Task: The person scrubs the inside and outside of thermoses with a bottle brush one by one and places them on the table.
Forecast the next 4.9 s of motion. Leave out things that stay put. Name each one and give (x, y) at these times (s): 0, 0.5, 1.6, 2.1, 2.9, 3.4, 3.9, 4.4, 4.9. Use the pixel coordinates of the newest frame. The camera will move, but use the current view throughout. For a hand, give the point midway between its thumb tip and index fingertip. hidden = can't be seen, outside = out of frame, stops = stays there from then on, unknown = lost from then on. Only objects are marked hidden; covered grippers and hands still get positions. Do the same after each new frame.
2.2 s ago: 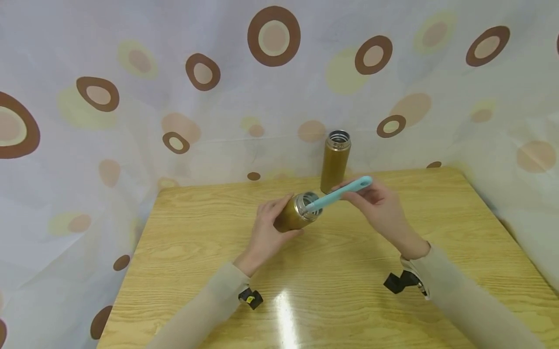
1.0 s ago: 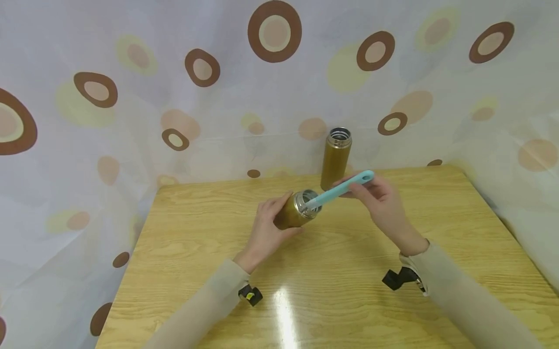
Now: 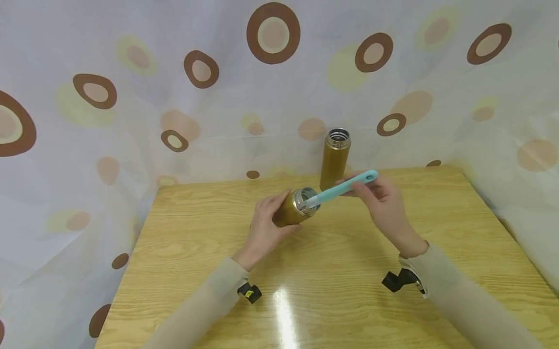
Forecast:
gold thermos: (284, 212) (286, 212) (285, 212) (280, 212) (273, 211) (272, 210) (271, 210) (270, 210) (262, 211)
bottle brush with yellow sponge and blue handle: (311, 202) (312, 202) (306, 203) (322, 194) (334, 189) (340, 186) (349, 183) (357, 179) (379, 168)
left hand: (302, 206) (302, 206) (302, 206) (298, 207) (293, 207) (291, 206) (290, 206) (289, 205) (280, 204)
right hand: (354, 181) (354, 181) (342, 186) (368, 173) (384, 169) (391, 168) (399, 164) (405, 161) (429, 153)

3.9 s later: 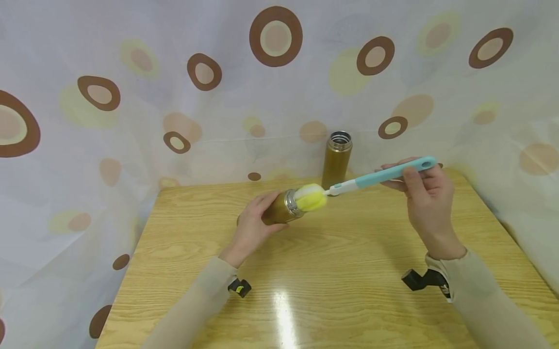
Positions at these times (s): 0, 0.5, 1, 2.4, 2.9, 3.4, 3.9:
bottle brush with yellow sponge and blue handle: (351, 185) (359, 182) (381, 171) (367, 183) (369, 182) (362, 169) (368, 168)
right hand: (401, 167) (407, 164) (431, 156) (411, 164) (417, 159) stops

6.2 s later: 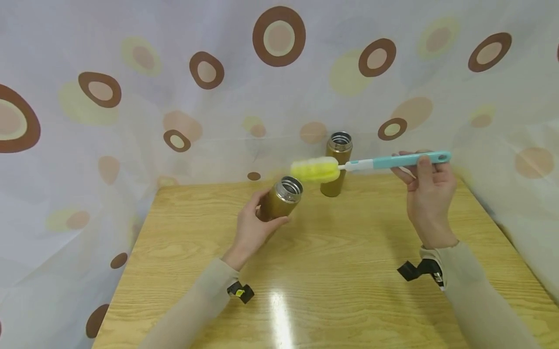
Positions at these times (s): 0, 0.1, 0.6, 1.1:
gold thermos: (274, 207) (273, 206) (274, 218) (283, 222)
bottle brush with yellow sponge and blue handle: (369, 164) (371, 166) (373, 170) (361, 172)

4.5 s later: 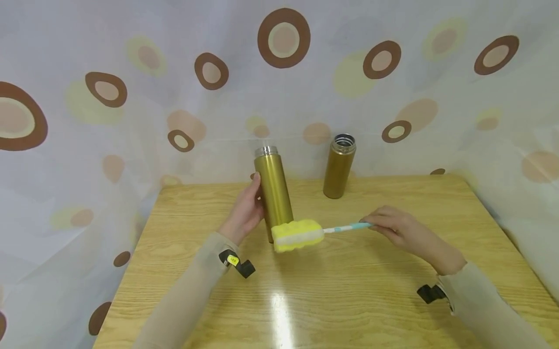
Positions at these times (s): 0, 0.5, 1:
gold thermos: (275, 194) (283, 206) (293, 211)
bottle brush with yellow sponge and blue handle: (333, 230) (337, 211) (344, 188)
left hand: (274, 175) (284, 183) (290, 189)
right hand: (369, 224) (374, 212) (380, 199)

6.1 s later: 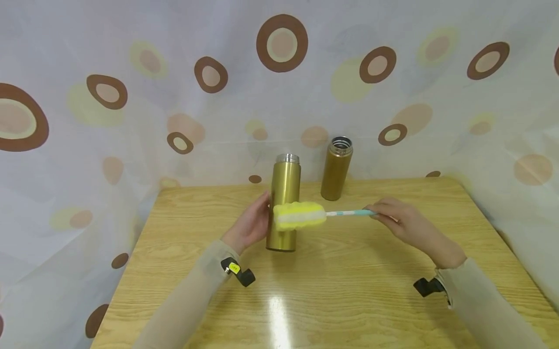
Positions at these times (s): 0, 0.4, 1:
bottle brush with yellow sponge and blue handle: (335, 213) (344, 186) (334, 214)
right hand: (372, 213) (380, 199) (369, 215)

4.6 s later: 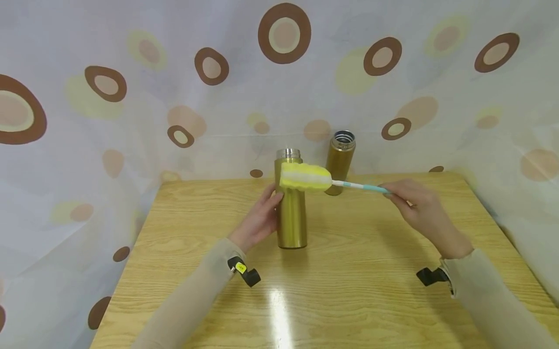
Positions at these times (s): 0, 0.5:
gold thermos: (291, 200) (279, 188)
bottle brush with yellow sponge and blue handle: (342, 183) (337, 214)
left hand: (290, 185) (279, 175)
right hand: (385, 193) (381, 212)

